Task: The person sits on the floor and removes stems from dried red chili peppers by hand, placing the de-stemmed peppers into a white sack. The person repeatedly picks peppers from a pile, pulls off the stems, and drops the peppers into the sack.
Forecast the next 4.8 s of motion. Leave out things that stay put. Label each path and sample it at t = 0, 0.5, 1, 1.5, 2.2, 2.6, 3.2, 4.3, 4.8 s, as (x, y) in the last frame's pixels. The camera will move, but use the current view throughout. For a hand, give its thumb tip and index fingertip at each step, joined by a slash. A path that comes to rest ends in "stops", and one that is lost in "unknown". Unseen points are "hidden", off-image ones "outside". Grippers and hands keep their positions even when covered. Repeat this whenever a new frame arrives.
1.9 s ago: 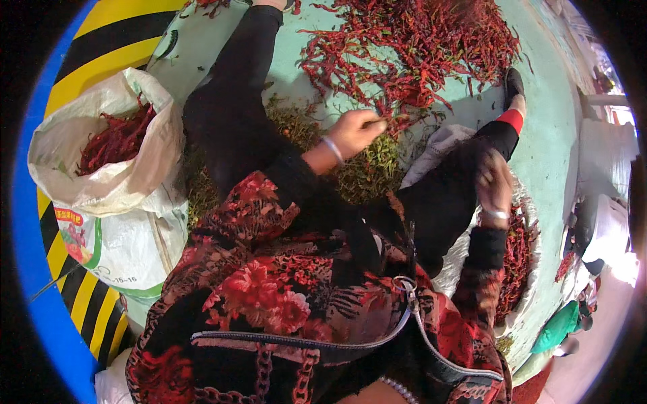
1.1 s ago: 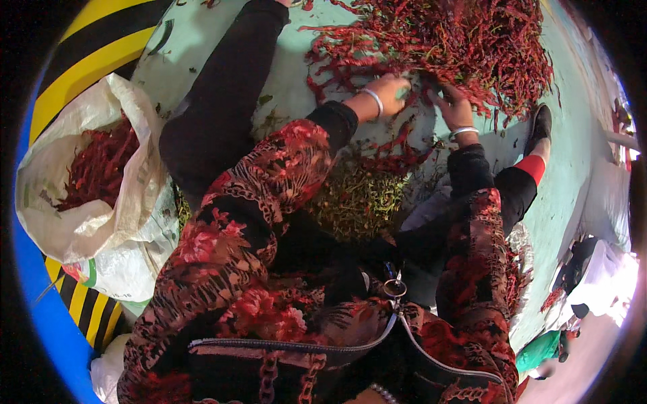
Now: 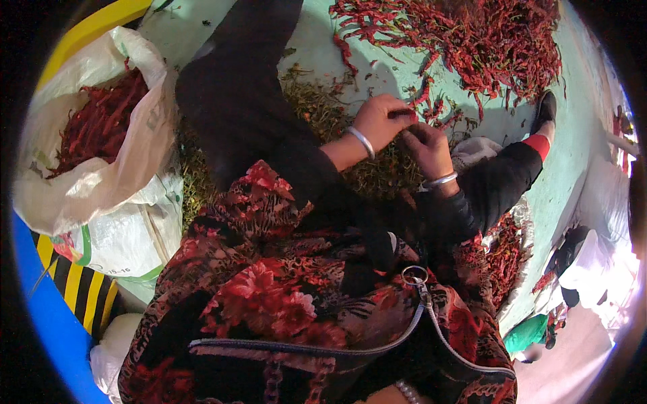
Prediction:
bunch of dried red chili peppers: (406, 115) (408, 103) (390, 96) (412, 118) (399, 109) (390, 103) (389, 97) (420, 119) (416, 164)
left hand: (410, 121)/(407, 112) (414, 113)/(418, 109) (407, 95)/(409, 103) (421, 123)/(416, 122) (421, 171)/(425, 168) (407, 104)/(399, 110) (405, 103)/(399, 105) (430, 134)/(424, 129) (426, 186)/(424, 177)
right hand: (406, 135)/(405, 128) (432, 120)/(435, 119) (423, 85)/(435, 84) (424, 124)/(423, 122) (424, 92)/(423, 100) (428, 86)/(436, 77) (519, 153)/(513, 153) (437, 114)/(436, 113) (445, 149)/(446, 127)

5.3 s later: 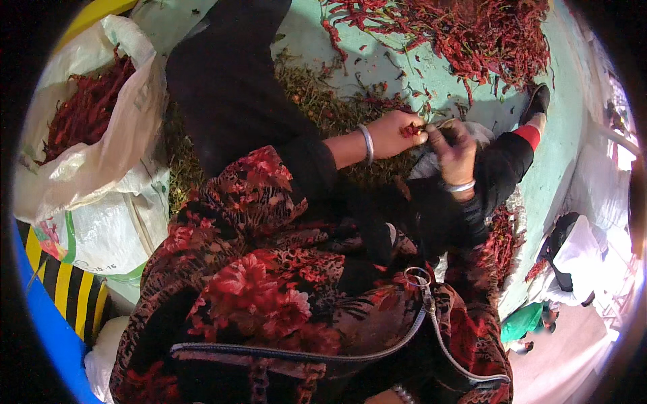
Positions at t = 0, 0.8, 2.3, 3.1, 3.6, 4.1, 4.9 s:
bunch of dried red chili peppers: (409, 130) (390, 106) (361, 124) (369, 93) (381, 131) (384, 130) (388, 128)
left hand: (424, 137)/(425, 132) (410, 106)/(405, 104) (379, 128)/(385, 129) (399, 96)/(403, 101) (399, 138)/(394, 139) (413, 237)/(422, 232) (402, 121)/(403, 123)
right hand: (432, 127)/(435, 131) (428, 102)/(426, 94) (407, 123)/(406, 109) (405, 122)/(401, 120) (404, 140)/(405, 134) (404, 140)/(411, 146) (409, 130)/(409, 122)

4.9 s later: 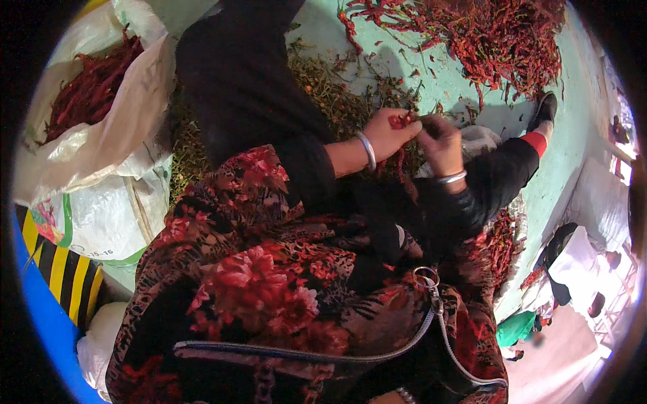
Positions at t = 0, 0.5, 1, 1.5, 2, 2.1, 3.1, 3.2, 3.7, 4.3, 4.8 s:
bunch of dried red chili peppers: (400, 124) (371, 97) (376, 95) (373, 97) (349, 58) (351, 57) (380, 74) (386, 78) (395, 87) (385, 78) (388, 68)
left hand: (415, 119)/(415, 120) (386, 71)/(395, 85) (398, 77)/(407, 81) (394, 93)/(410, 79) (371, 48)/(370, 50) (370, 46)/(368, 48) (402, 76)/(393, 82) (405, 77)/(398, 84) (427, 102)/(421, 98) (404, 79)/(402, 75) (392, 47)/(394, 46)
right hand: (420, 128)/(421, 119) (383, 133)/(385, 109) (413, 97)/(409, 91) (418, 107)/(416, 104) (370, 46)/(373, 40) (381, 49)/(382, 45) (414, 63)/(405, 64) (418, 62)/(411, 63) (403, 81)/(411, 83) (399, 37)/(399, 20) (412, 57)/(406, 41)

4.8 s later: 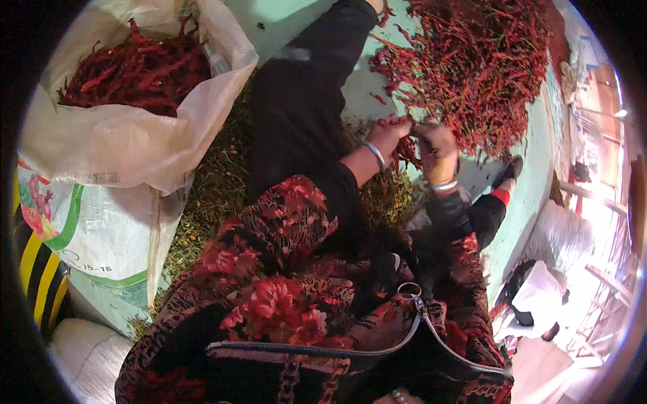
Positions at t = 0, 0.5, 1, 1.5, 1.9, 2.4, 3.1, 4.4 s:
bunch of dried red chili peppers: (401, 139) (400, 152) (413, 205) (372, 144) (395, 181) (390, 175) (396, 182) (130, 45)
left hand: (408, 123)/(408, 122) (420, 153)/(416, 155) (425, 224)/(423, 218) (394, 143)/(393, 140) (404, 184)/(398, 181) (408, 164)/(408, 165) (412, 188)/(405, 186) (142, 48)/(138, 6)
right hand: (424, 135)/(424, 123) (432, 144)/(429, 145) (408, 176)/(414, 182) (396, 136)/(396, 131) (404, 189)/(406, 183) (400, 158)/(399, 146) (414, 178)/(410, 179) (399, 159)/(397, 150)

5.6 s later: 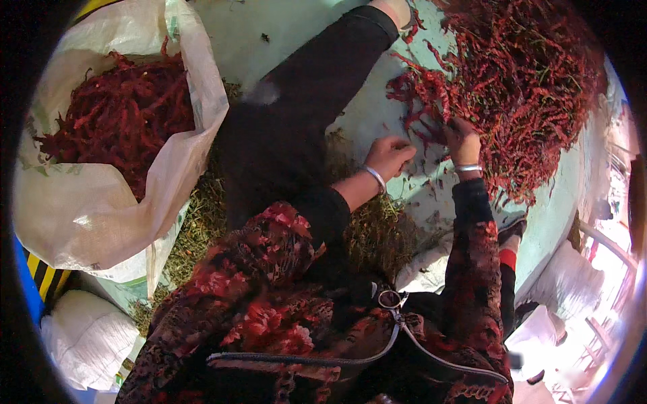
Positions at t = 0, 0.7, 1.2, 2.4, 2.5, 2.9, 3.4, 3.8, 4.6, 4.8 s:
bunch of dried red chili peppers: hidden (398, 144) (413, 152) (418, 146) (428, 160) (426, 157) (417, 144) (439, 195) (446, 205) (436, 258)
left hand: (415, 148)/(413, 150) (413, 160)/(413, 159) (429, 167)/(422, 167) (433, 168)/(424, 171) (437, 178)/(427, 177) (436, 183)/(435, 185) (432, 165)/(424, 166) (442, 209)/(443, 198) (444, 219)/(443, 214) (436, 268)/(439, 258)
right hand: (447, 126)/(451, 117) (431, 195)/(431, 186) (449, 169)/(449, 170) (438, 179)/(437, 170) (430, 196)/(429, 187) (432, 159)/(437, 152) (441, 165)/(442, 159) (436, 173)/(439, 169) (453, 192)/(454, 200) (435, 197)/(436, 193)

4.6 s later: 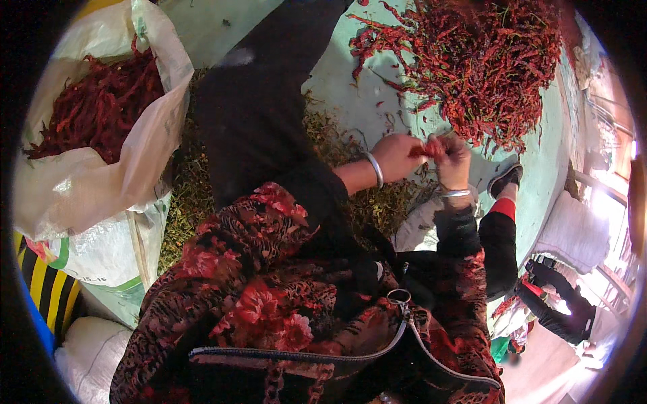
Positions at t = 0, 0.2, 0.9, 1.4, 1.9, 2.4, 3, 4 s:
bunch of dried red chili peppers: (428, 150) (428, 206) (416, 136) (432, 263) (387, 111) (431, 223) (398, 124) (403, 136)
left hand: (428, 165)/(427, 161) (430, 217)/(432, 206) (416, 145)/(417, 137) (417, 258)/(428, 254) (408, 121)/(403, 121) (427, 216)/(432, 209) (410, 137)/(403, 138) (422, 158)/(417, 153)
right hand: (433, 137)/(436, 146) (418, 152)/(419, 148) (432, 136)/(430, 133) (400, 158)/(413, 162) (422, 85)/(424, 85) (428, 155)/(432, 158) (432, 106)/(433, 111) (427, 134)/(432, 126)

